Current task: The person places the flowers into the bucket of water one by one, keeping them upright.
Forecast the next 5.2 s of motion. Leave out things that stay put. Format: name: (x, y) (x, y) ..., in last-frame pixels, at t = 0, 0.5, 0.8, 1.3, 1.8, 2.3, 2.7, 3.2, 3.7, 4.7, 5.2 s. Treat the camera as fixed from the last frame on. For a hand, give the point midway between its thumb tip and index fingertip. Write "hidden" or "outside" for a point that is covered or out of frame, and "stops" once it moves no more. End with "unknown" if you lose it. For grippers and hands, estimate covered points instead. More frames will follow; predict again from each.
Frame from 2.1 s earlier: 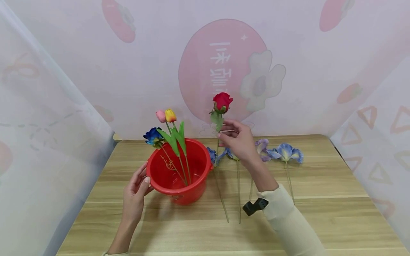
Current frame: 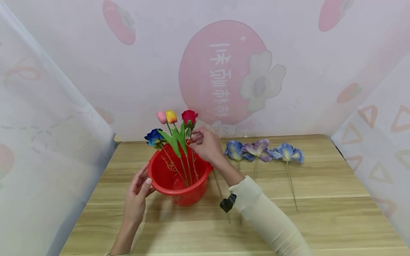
red rose: (189, 118) (199, 132) stops
blue iris: (215, 157) (215, 157) (215, 157) (215, 157) (215, 157) (215, 157) (215, 157) (215, 157) (215, 157) (228, 139) (234, 118)
right hand: (184, 139) (193, 139) (206, 137) (223, 140) (228, 147) (220, 158) (214, 166) (210, 172) (209, 177) (222, 158) (224, 141)

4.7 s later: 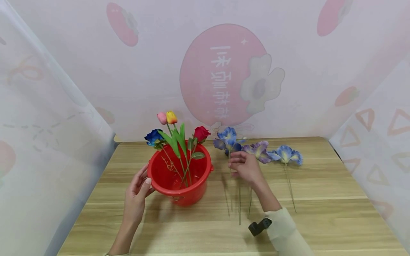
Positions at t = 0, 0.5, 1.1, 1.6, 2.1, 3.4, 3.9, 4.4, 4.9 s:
blue iris: (227, 140) (234, 119) (218, 97) (202, 96) (193, 107) (185, 120) stops
right hand: (221, 159) (223, 142) (207, 125) (194, 123) (186, 131) (181, 141) (187, 143) (213, 140) (233, 145)

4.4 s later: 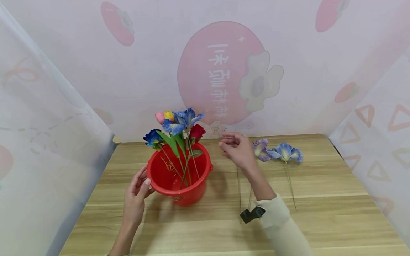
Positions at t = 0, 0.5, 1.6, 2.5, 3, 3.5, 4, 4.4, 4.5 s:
blue iris: (234, 151) (234, 151) (234, 151) (233, 149) (241, 138) (236, 118) (218, 97) (201, 85) (194, 83)
right hand: (213, 140) (233, 143) (232, 164) (229, 169) (231, 159) (228, 145) (212, 129) (197, 120) (190, 119)

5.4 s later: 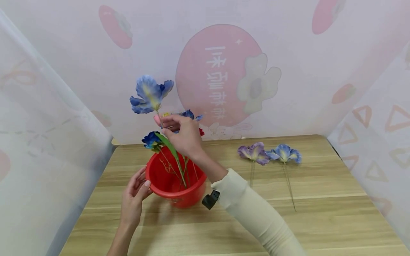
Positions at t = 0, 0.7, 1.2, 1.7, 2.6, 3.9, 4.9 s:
blue iris: (151, 95) (153, 112) (156, 120) (156, 125) stops
right hand: (155, 125) (157, 135) (158, 142) (160, 148) (163, 149) (236, 148) (247, 162)

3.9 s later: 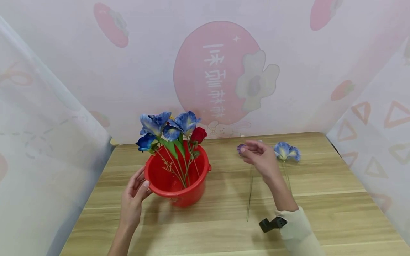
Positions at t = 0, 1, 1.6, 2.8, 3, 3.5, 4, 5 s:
purple iris: (243, 149) (243, 149) (254, 150) (253, 142) (252, 140) (247, 122) (228, 95) (192, 82)
right hand: (235, 146) (247, 160) (245, 166) (244, 163) (243, 161) (237, 147) (219, 125) (185, 114)

